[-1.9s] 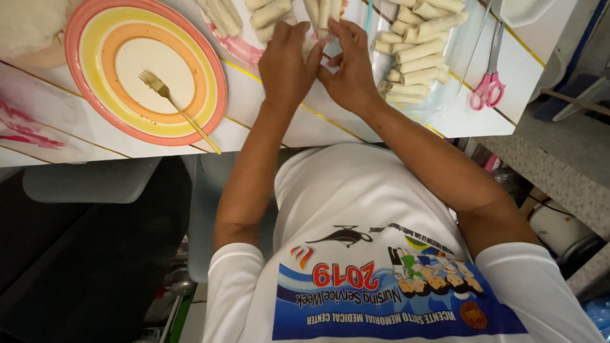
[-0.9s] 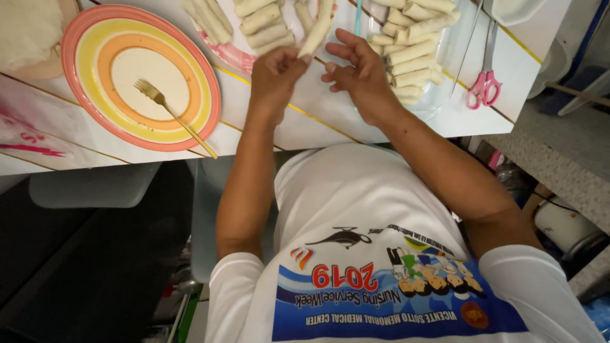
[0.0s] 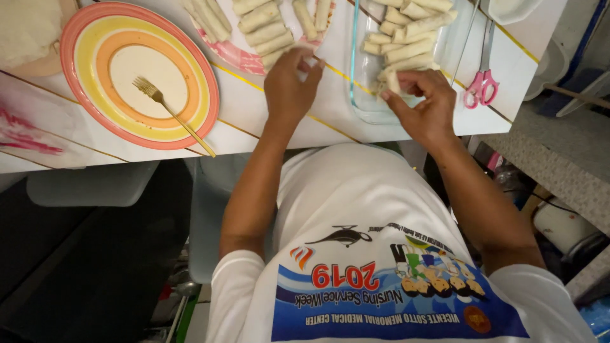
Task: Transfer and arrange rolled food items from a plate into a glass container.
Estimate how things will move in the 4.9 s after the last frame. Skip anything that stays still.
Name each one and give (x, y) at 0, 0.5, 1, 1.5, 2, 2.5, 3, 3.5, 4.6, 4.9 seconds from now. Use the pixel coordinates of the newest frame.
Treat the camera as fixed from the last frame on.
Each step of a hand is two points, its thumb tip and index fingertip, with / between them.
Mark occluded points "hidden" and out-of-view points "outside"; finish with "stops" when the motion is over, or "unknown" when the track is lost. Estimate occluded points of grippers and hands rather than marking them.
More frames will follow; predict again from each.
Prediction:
short spring roll: (392, 83) (399, 95) (405, 93) (404, 93) (404, 95) (403, 97) (423, 80) (436, 79) (430, 84) (419, 84)
short spring roll: (304, 19) (304, 19) (304, 19) (304, 19) (305, 10) (306, 15) (352, 71) (386, 86) hidden hidden
left hand: (320, 65)/(313, 55) (333, 18)/(317, 18) (330, 23)/(317, 27) (328, 54)/(297, 42) (314, 19)/(300, 32) (311, 25)/(299, 38) (350, 80)/(341, 84) (396, 92)/(385, 88) (365, 43)/(361, 38) (324, 8)/(304, 21)
right hand: (384, 91)/(394, 81) (392, 106)/(403, 94) (396, 101)/(406, 90) (397, 103)/(407, 90) (397, 106)/(406, 94) (397, 108)/(406, 98) (415, 93)/(425, 87) (427, 90)/(439, 81) (423, 89)/(431, 79) (414, 88)/(421, 79)

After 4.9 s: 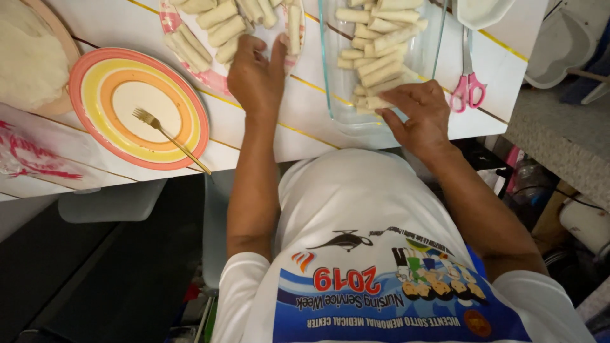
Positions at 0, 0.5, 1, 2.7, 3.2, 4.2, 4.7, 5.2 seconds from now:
left hand: (281, 39)/(264, 52) (271, 10)/(236, 17) (266, 14)/(239, 14) unknown

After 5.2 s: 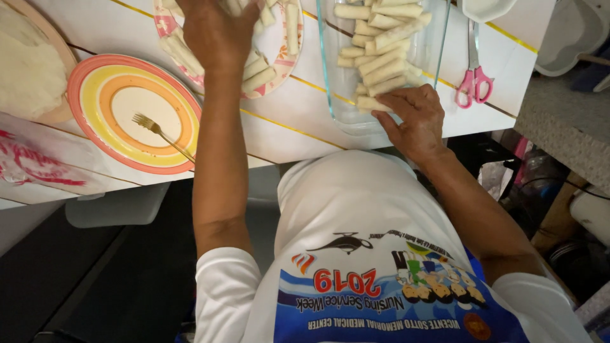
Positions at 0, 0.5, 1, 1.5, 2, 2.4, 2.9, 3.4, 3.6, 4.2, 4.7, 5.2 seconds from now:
long spring roll: (293, 29) (293, 29) (293, 26) (282, 31) (275, 34) (276, 31) (284, 37) (284, 53) (284, 83) (274, 81) (268, 79) (265, 78)
left hand: (258, 3)/outside (301, 29)/(252, 0) (301, 46)/(281, 44) (278, 54)/(268, 37) (261, 69)/(247, 51) (268, 55)/(259, 46) (279, 55)/(269, 35) (283, 63)/(273, 45) (289, 89)/(279, 73) (280, 88)/(280, 87) (261, 79)/(273, 86) (257, 79)/(275, 75)

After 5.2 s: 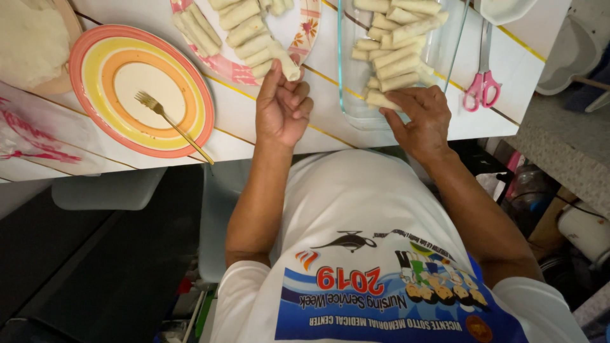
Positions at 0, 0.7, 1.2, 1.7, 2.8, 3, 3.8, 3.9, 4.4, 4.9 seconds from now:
long spring roll: (285, 61) (285, 61) (286, 60) (298, 62) (394, 56) (405, 47) (399, 46) stops
left hand: (276, 62)/(294, 60) (276, 65)/(299, 56) (279, 63)/(296, 57) (306, 68)/(296, 68) (379, 70)/(380, 51) (392, 62)/(390, 45) (337, 95)/(338, 73) (331, 113)/(331, 92) (292, 133)/(285, 122) (256, 165)/(255, 165)
right hand: (384, 105)/(388, 95) (383, 103)/(389, 91) (383, 101)/(389, 90) (384, 101)/(388, 90) (393, 100)/(398, 92) (393, 97)/(397, 90) (391, 99)/(395, 90) (392, 99)/(397, 87) (387, 107)/(405, 85) (404, 109)/(452, 79)

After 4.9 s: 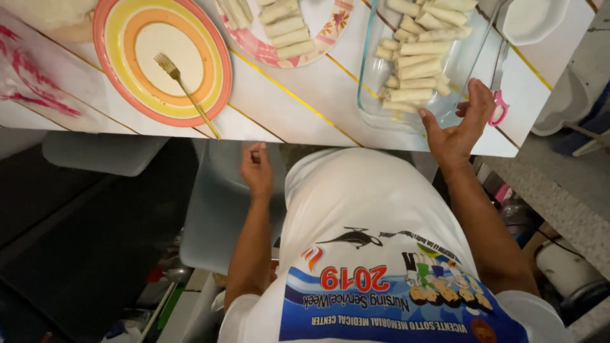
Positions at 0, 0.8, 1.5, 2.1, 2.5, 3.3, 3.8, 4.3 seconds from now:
left hand: (262, 146)/(261, 146) (273, 63)/(259, 46) (286, 57)/(270, 44) (259, 67)/(243, 55) (260, 60)/(248, 53) (275, 52)/(249, 51) outside outside
right hand: (421, 106)/(472, 81) (426, 110)/(463, 86) (426, 109)/(459, 85) (434, 108)/(462, 85) (440, 104)/(454, 85) (440, 104)/(454, 88) (442, 100)/(453, 87) (445, 95)/(454, 82)

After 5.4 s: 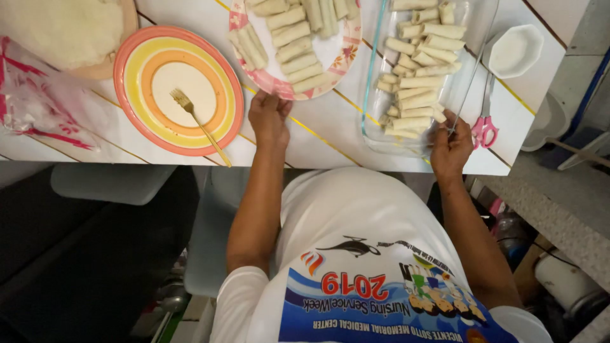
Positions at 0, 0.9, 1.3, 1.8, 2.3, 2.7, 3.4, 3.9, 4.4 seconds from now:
pink floral plate: (295, 33) (296, 63) (296, 63) (296, 64) (295, 64) (294, 64) (296, 62) (297, 60) (305, 52)
left hand: (276, 95)/(269, 89) (269, 115)/(263, 107) (268, 116)/(263, 109) (269, 115)/(262, 108) (267, 114)/(261, 106) (265, 112)/(259, 102) (268, 112)/(260, 101) (270, 112)/(261, 97) (274, 106)/(264, 92)
right hand: (442, 127)/(445, 113) (439, 129)/(447, 113) (434, 119)/(447, 102) (356, 53)/(356, 33) (326, 21)/outside (310, 22)/(308, 1) (316, 23)/outside (355, 40)/(359, 16) (375, 75)/(380, 53)

